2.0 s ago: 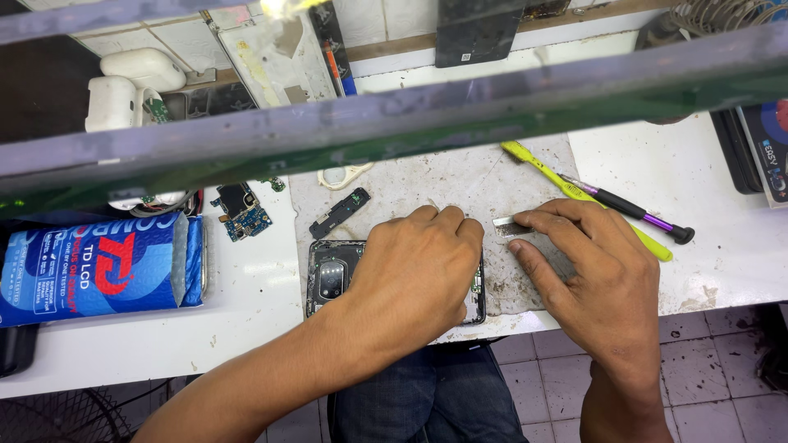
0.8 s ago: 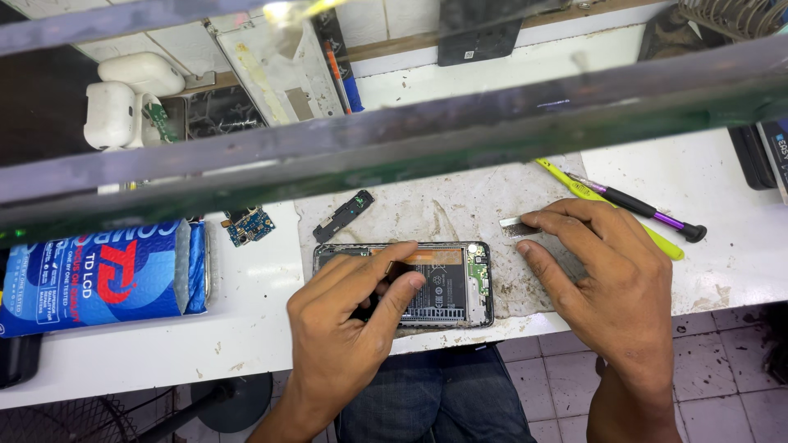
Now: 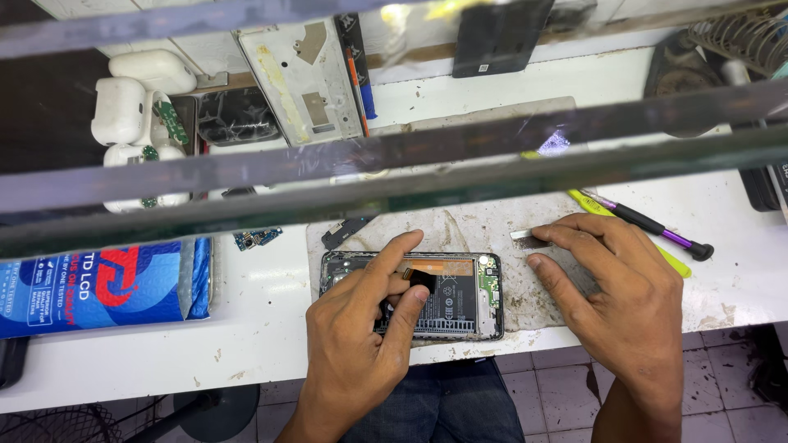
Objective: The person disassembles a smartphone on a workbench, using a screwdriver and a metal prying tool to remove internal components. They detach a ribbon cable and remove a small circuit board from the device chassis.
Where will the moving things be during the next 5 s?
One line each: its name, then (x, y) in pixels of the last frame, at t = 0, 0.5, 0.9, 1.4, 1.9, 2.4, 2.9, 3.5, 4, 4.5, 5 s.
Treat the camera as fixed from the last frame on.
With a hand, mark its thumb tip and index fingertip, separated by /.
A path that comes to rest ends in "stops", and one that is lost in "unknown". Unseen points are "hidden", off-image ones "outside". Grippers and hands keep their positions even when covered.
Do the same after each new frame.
opened black smartphone: (412, 295) (412, 295) (412, 295) (412, 295) (412, 295) (412, 295) (412, 295) (416, 293) (412, 277) (401, 277) (401, 278)
metal razor blade: (526, 239) (527, 237) (525, 237) (524, 228) (527, 231) (549, 257) (549, 244) (535, 240) (539, 274) (533, 312) (519, 313)
black ribbon cable: (422, 281) (419, 281) (419, 282) (416, 263) (417, 264) (420, 273) (413, 264) hidden hidden hidden hidden
left hand: (425, 289)/(412, 233) (421, 291)/(405, 256) (421, 292)/(407, 234) (420, 271)/(406, 217) (417, 283)/(410, 229) (418, 290)/(404, 235) (415, 279)/(398, 224) (448, 299)/(445, 255) (441, 283)/(441, 242) (424, 272)/(427, 242) (423, 275)/(427, 242)
right hand: (534, 260)/(543, 231) (535, 258)/(549, 231) (534, 256)/(542, 230) (529, 247)/(536, 218) (532, 256)/(538, 224) (551, 283)/(564, 254) (544, 267)/(560, 237) (547, 250)/(554, 232) (553, 277)/(563, 263) (538, 323)/(545, 311) (531, 336)/(525, 323)

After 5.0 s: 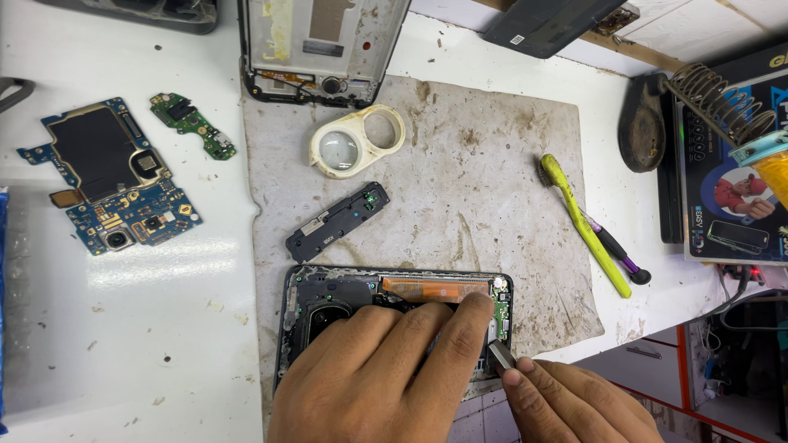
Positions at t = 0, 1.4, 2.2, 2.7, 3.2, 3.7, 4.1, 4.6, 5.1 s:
opened black smartphone: (396, 327) (389, 327) (383, 327) (371, 323) (371, 320) (374, 321) (382, 327) (381, 312) (383, 315)
metal razor blade: (501, 357) (502, 278) (498, 299) (481, 300) (489, 293) (482, 292) (495, 271) (495, 235) (495, 235)
left hand: (462, 342)/(468, 292) (485, 390)/(470, 299) (483, 401)/(471, 302) (477, 399)/(462, 300) (474, 397)/(460, 303) (476, 393)/(461, 302) (484, 406)/(466, 301) (481, 415)/(462, 297) (474, 412)/(464, 309)
right hand: (512, 384)/(513, 372) (527, 270)/(519, 263) (521, 277)/(509, 283) (505, 280)/(490, 289) (501, 268)/(497, 276) (489, 286)/(499, 295) (512, 257)/(499, 256) (489, 327)/(507, 256) (484, 323)/(502, 244)

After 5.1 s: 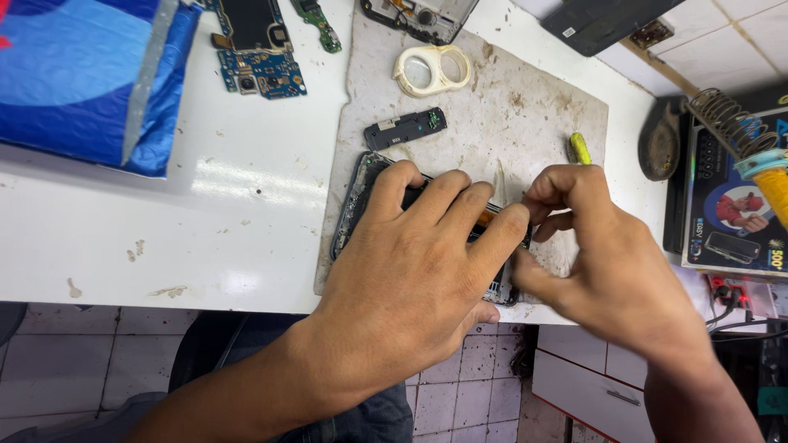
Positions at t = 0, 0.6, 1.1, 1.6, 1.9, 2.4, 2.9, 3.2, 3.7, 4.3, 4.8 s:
opened black smartphone: (431, 230) (437, 240) (443, 226) (432, 239) (422, 240) (418, 245) (418, 246) (421, 242) (420, 251) (420, 242) (420, 242)
metal razor blade: (535, 190) (535, 190) (529, 192) (528, 266) hidden hidden hidden (479, 322) (491, 309) (504, 296) (492, 309)
left hand: (497, 316)/(513, 211) (480, 320)/(526, 261) (508, 367)/(515, 320) (460, 373)/(442, 355) (467, 360)/(458, 322) (449, 332)/(453, 293) (460, 337)/(449, 296) (468, 341)/(449, 297) (479, 360)/(455, 299) (470, 352)/(452, 295) (470, 341)/(455, 293)
right hand: (512, 260)/(544, 189) (533, 276)/(533, 254) (541, 200)/(548, 173) (539, 274)/(544, 255) (511, 310)/(509, 297) (509, 306)/(499, 298) (523, 313)/(504, 298) (483, 314)/(486, 314) (534, 314)/(515, 306) (520, 305)/(518, 283) (504, 320)/(511, 303)

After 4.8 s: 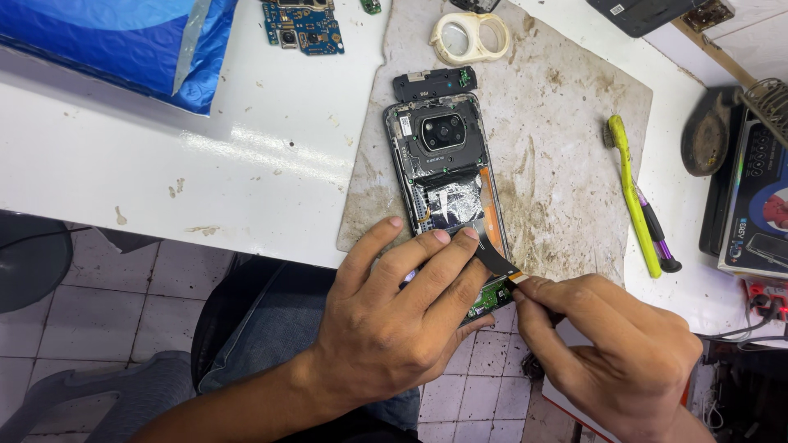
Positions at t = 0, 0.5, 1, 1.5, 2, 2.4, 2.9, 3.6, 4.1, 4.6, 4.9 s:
metal razor blade: (512, 288) (517, 283) (526, 283) (521, 275) (529, 284) (528, 285) (551, 273) hidden hidden hidden hidden
black ribbon cable: (492, 257) (491, 255) (496, 258) (486, 251) (481, 254) (489, 253) (480, 245) stops
left hand: (489, 312)/(479, 263) (491, 314)/(481, 260) (496, 317)/(474, 293) (490, 304)/(471, 291) (492, 311)/(471, 293) (492, 319)/(472, 292) (492, 326)/(474, 301) (493, 311)/(456, 295) (489, 306)/(453, 295) (487, 313)/(462, 297) (482, 316)/(464, 303)
right hand: (524, 298)/(533, 281) (538, 282)/(529, 262) (538, 296)/(543, 272) (536, 294)/(539, 279) (549, 289)/(544, 269) (548, 286)/(537, 269) (559, 285)/(561, 262) (515, 294)/(479, 279) (506, 301)/(485, 287) (511, 298)/(481, 285) (533, 283)/(498, 267)

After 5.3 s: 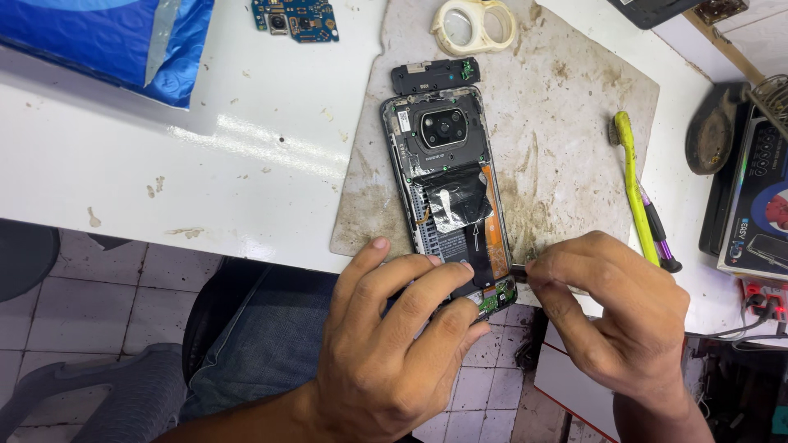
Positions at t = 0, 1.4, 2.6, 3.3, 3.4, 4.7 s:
opened black smartphone: (448, 207) (447, 210) (441, 190) (441, 175) (443, 175) (464, 185)
metal razor blade: (520, 272) (578, 239) stops
narrow green charging circuit board: (492, 300) (496, 311) (499, 291) (511, 265) (511, 265) (547, 275)
black ribbon cable: (479, 260) (498, 271) (497, 259) (482, 216) (481, 217) hidden
left hand: (486, 327)/(470, 300) (484, 339)/(474, 309) (485, 304)/(492, 277) (484, 298)/(488, 272) (490, 299)/(488, 273) (501, 358)/(574, 277)
right hand: (541, 277)/(545, 263) (503, 300)/(516, 286) (504, 277)/(510, 268) (523, 255)/(514, 236) (526, 259)/(522, 237) (571, 280)/(587, 256)

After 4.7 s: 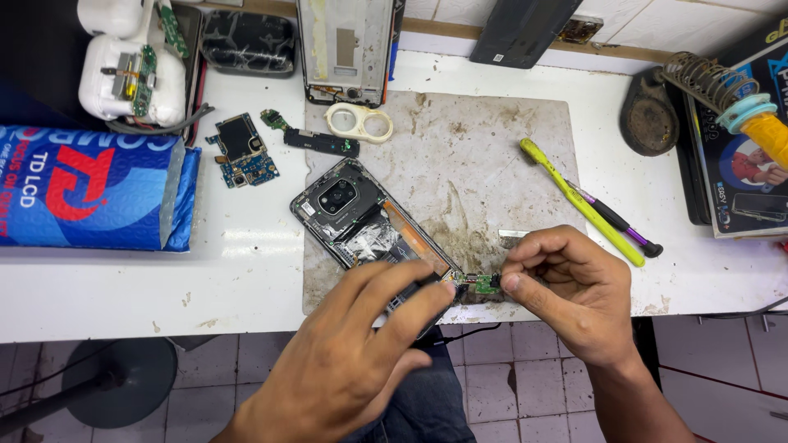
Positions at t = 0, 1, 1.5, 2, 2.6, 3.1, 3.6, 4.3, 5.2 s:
opened black smartphone: (378, 244) (410, 234) stops
narrow green charging circuit board: (478, 283) (510, 346) (460, 388) (406, 393) (389, 381) (389, 383) (420, 370) (424, 376) (427, 373)
left hand: (430, 359)/(438, 282) (505, 359)/(502, 326) (445, 386)/(457, 349) (399, 400)/(409, 370) (381, 384)/(390, 370) (384, 382)/(390, 370) (415, 381)/(417, 363) (416, 379)/(418, 363) (417, 393)/(418, 370)
right hand: (511, 279)/(514, 255) (543, 360)/(555, 339) (399, 367)/(397, 346) (429, 370)/(428, 362) (434, 404)/(448, 372) (438, 360)/(436, 364) (451, 383)/(441, 374) (444, 391)/(440, 377) (460, 383)/(457, 376)

